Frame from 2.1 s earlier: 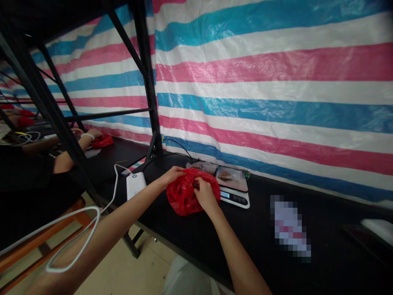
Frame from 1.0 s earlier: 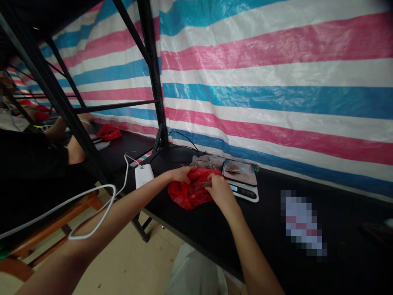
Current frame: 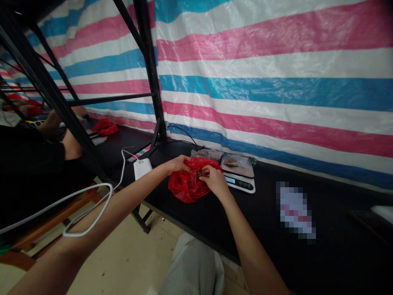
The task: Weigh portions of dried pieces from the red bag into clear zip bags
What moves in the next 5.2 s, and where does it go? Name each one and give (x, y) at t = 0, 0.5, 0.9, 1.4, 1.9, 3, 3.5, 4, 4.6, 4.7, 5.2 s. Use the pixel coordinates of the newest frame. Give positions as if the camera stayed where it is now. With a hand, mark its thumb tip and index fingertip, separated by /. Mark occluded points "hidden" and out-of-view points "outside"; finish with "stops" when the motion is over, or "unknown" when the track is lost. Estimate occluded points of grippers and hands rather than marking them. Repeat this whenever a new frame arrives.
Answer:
red plastic bag: (189, 181) (190, 181) (189, 182) (183, 190) (187, 196) (186, 193) (185, 196) (185, 191) (187, 190) (185, 189) (183, 175)
small clear plastic scoop cup: (201, 174) (203, 173) (203, 174) (201, 184) (203, 186) (201, 183) (201, 186) (203, 183) (202, 182) (200, 179) (205, 165)
left hand: (195, 174)/(197, 169) (198, 173)/(194, 168) (191, 171)/(191, 168) (193, 181)/(194, 164) (192, 174)/(193, 173) (196, 175)/(199, 172) (191, 190)/(192, 186) (194, 181)/(196, 178) (197, 174)/(198, 173) (193, 172)/(194, 170) (181, 179)/(185, 166)
right hand: (201, 178)/(201, 172) (201, 178)/(202, 171) (202, 179)/(202, 172) (203, 188)/(201, 182) (205, 193)/(203, 184) (202, 190)/(202, 182) (204, 191)/(202, 183) (204, 191)/(203, 183) (203, 189)/(201, 180) (202, 187)/(201, 177) (204, 169)/(206, 161)

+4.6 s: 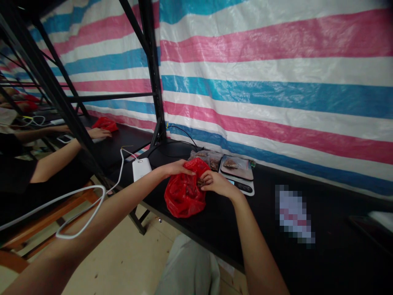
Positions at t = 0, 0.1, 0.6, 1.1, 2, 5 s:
red plastic bag: (185, 191) (184, 189) (183, 176) (187, 185) (188, 185) hidden
small clear plastic scoop cup: (201, 183) (200, 180) (205, 165) (207, 164) hidden (261, 176)
left hand: (196, 175)/(197, 174) (193, 172)/(193, 171) (180, 179)/(185, 167) (187, 189)/(198, 180) (175, 193)/(189, 186) unknown
right hand: (202, 190)/(201, 181) (201, 188)/(200, 178) (203, 170)/(206, 162) (204, 169)/(207, 161) (254, 163)/(256, 153) unknown

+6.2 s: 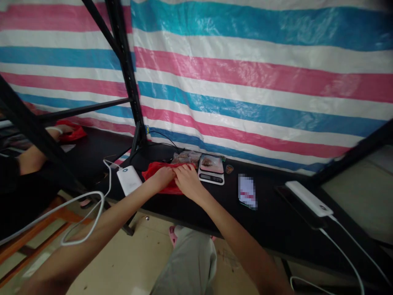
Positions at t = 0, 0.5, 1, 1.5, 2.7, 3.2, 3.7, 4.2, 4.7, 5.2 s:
small clear plastic scoop cup: (229, 169) (229, 169) (228, 167) (234, 153) (234, 165) (232, 167) stops
clear zip bag with dried pieces: (210, 163) (212, 161) (213, 162) (220, 159) (212, 165) (199, 154) (197, 159) (201, 159) (198, 159) (197, 160)
left hand: (171, 175)/(175, 176) (212, 170)/(219, 155) (217, 168)/(217, 160) (224, 161)/(225, 156) (218, 160)/(220, 161) (200, 149)/(201, 151) (198, 155)/(197, 155) (198, 155)/(199, 156) (200, 163)/(199, 154) (199, 158)/(200, 155)
right hand: (179, 177)/(175, 168) (229, 174)/(236, 168) (227, 170)/(229, 169) (233, 156)/(234, 151) (233, 167)/(236, 163) (215, 168)/(215, 158) (206, 172)/(202, 167) (206, 156)/(205, 153) (201, 154)/(200, 155) (212, 170)/(213, 171)

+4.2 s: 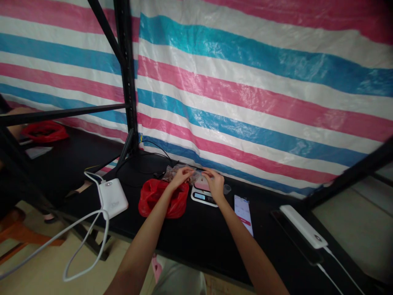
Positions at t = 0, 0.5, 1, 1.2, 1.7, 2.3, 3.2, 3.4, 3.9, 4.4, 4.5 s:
left hand: (194, 172)/(195, 172) (196, 180)/(195, 171) (195, 175)/(196, 172) (194, 175)/(195, 172) (196, 181)/(196, 174) (198, 183)/(198, 177) (199, 185)/(197, 178) (198, 182)/(196, 176) (195, 177)/(192, 172) stops
right hand: (203, 174)/(201, 171) (197, 171)/(195, 171) (208, 189)/(208, 190) (204, 193)/(206, 194) (203, 191)/(204, 194) (199, 191)/(200, 192) (199, 172)/(199, 172) (203, 176)/(204, 175) (200, 174)/(200, 172) (197, 167)/(196, 167) (195, 167)/(193, 166)

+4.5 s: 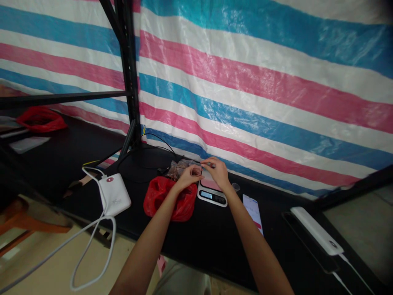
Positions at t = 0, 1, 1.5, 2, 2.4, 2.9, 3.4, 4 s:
clear zip bag with dried pieces: (197, 171) (209, 172) (212, 179) (213, 178) (207, 195) (203, 175) (201, 174) (214, 187)
left hand: (203, 177)/(202, 170) (200, 178)/(201, 168) (183, 239)/(191, 234) (155, 215)/(160, 210) (208, 203)/(199, 180) (210, 180)/(204, 170) (207, 176)/(204, 172) (216, 193)/(214, 181)
right hand: (203, 165)/(200, 163) (219, 165)/(219, 166) (230, 180)/(228, 178) (218, 175)/(218, 175) (209, 191)/(208, 192) (232, 200)/(229, 194) (227, 202)/(225, 199) (216, 189)/(215, 190)

